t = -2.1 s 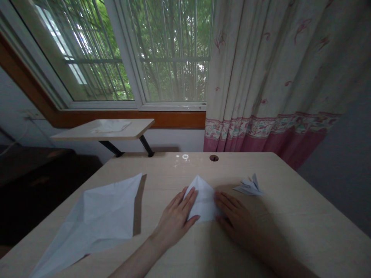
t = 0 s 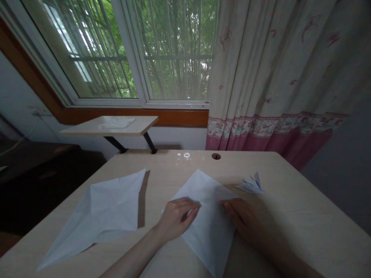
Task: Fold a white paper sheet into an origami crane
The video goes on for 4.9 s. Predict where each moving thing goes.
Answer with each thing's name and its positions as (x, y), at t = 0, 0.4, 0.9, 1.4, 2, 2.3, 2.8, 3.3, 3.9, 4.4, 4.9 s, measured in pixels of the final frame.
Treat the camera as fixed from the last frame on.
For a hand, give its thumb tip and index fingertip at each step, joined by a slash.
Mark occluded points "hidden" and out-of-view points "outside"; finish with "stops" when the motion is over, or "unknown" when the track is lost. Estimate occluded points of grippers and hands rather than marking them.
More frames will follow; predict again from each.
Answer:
white origami paper sheet: (208, 210) (209, 208) (206, 202) (204, 200) (206, 197) (207, 194) (207, 193) (210, 194) (209, 193) (204, 194) (200, 199)
left hand: (197, 209)/(204, 210) (193, 212)/(206, 205) (192, 208)/(203, 198) (190, 205)/(200, 199) (199, 213)/(201, 210) (202, 216)/(199, 216) (199, 212)/(198, 214) (198, 209)/(196, 211) (197, 207)/(197, 209) (201, 214)/(200, 214) (203, 219)/(207, 216)
right hand: (228, 208)/(218, 206) (226, 207)/(216, 199) (219, 230)/(207, 217) (219, 248)/(206, 219) (224, 227)/(214, 225) (227, 216)/(222, 220) (227, 204)/(228, 207) (232, 196)/(231, 196) (228, 216)/(214, 214) (223, 213)/(212, 203) (225, 213)/(212, 206)

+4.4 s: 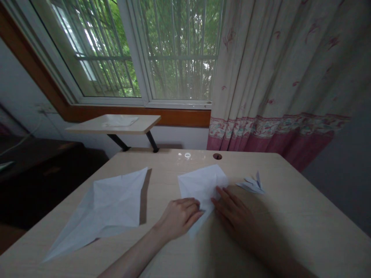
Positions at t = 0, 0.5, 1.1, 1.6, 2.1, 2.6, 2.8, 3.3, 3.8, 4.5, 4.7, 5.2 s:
white origami paper sheet: (205, 193) (201, 197) (201, 199) stops
left hand: (202, 212)/(201, 213) (204, 218)/(208, 215) (204, 223)/(211, 210) (205, 226)/(211, 210) (206, 227)/(212, 211) (206, 227)/(211, 212) (206, 224)/(212, 210) (204, 223)/(211, 209) stops
right hand: (224, 212)/(213, 202) (226, 212)/(212, 205) (227, 211)/(214, 205) (229, 206)/(222, 205) (225, 205)/(226, 213) (227, 204)/(225, 211) (227, 203)/(225, 210) (227, 203)/(224, 211) (226, 207)/(224, 215) (222, 215)/(222, 221) (222, 220)/(224, 227) (223, 232)/(222, 235)

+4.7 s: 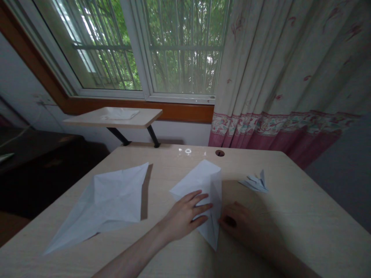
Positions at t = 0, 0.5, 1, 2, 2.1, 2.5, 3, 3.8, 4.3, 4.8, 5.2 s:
left hand: (205, 219)/(214, 207) (205, 218)/(214, 207) (206, 217)/(214, 207) (205, 217)/(213, 208) (205, 217)/(214, 208) (202, 216)/(213, 211) (206, 217)/(211, 214) (204, 215)/(210, 213) (206, 216)/(212, 214) (202, 217)/(210, 211) (207, 229)/(212, 216)
right hand: (224, 217)/(225, 224) (224, 229)/(224, 233) (222, 242)/(225, 243) (219, 251)/(224, 251) unknown

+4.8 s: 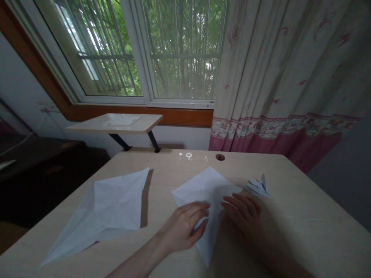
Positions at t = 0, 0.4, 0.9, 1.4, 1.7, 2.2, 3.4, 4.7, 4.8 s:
white origami paper sheet: (209, 205) (210, 203) (208, 197) (206, 194) (203, 195) (206, 194) (215, 198) (221, 202) (220, 202)
left hand: (203, 224)/(211, 218) (208, 236)/(213, 222) (210, 236)/(210, 225) (197, 202)/(192, 208) (194, 196)/(190, 202) (190, 195)/(189, 186) (199, 206)/(207, 199) (195, 212)/(208, 209) (196, 212)/(208, 210)
right hand: (234, 212)/(224, 206) (237, 209)/(227, 212) (235, 207)/(227, 213) (231, 208)/(226, 213) (231, 207)/(229, 217) (229, 207)/(227, 216) (224, 224)/(224, 225) (223, 221)/(212, 211) (222, 221)/(212, 212)

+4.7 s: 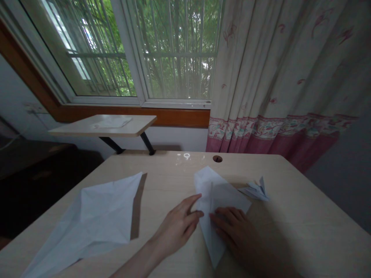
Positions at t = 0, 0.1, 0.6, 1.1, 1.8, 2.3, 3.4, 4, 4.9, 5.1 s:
left hand: (191, 220)/(205, 217) (192, 220)/(204, 217) (194, 213)/(195, 214) (194, 215)/(192, 214) (193, 219)/(192, 211) (196, 228)/(194, 193) (205, 258)/(197, 200) (209, 272)/(196, 202) (209, 242)/(199, 202) (197, 216)/(195, 202)

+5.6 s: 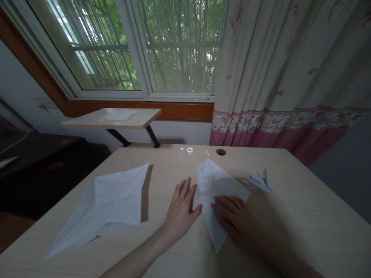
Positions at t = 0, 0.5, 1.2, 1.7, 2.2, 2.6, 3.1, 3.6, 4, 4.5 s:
white origami paper sheet: (219, 198) (217, 198) (213, 198) (212, 197) (208, 192) (207, 191) (208, 188) (207, 186) (209, 185) (212, 190)
left hand: (198, 204)/(196, 186) (197, 201)/(194, 177) (199, 209)/(203, 210) (206, 216)/(212, 210) (210, 215)/(206, 197) (212, 225)/(205, 195) (206, 214)/(209, 206) (200, 209)/(205, 208) stops
right hand: (222, 218)/(211, 208) (223, 216)/(213, 203) (223, 216)/(213, 204) (225, 211)/(217, 198) (227, 209)/(218, 200) (227, 212)/(217, 206) (224, 218)/(215, 209) (234, 215)/(219, 205) (231, 204)/(228, 205) (231, 197)/(235, 203)

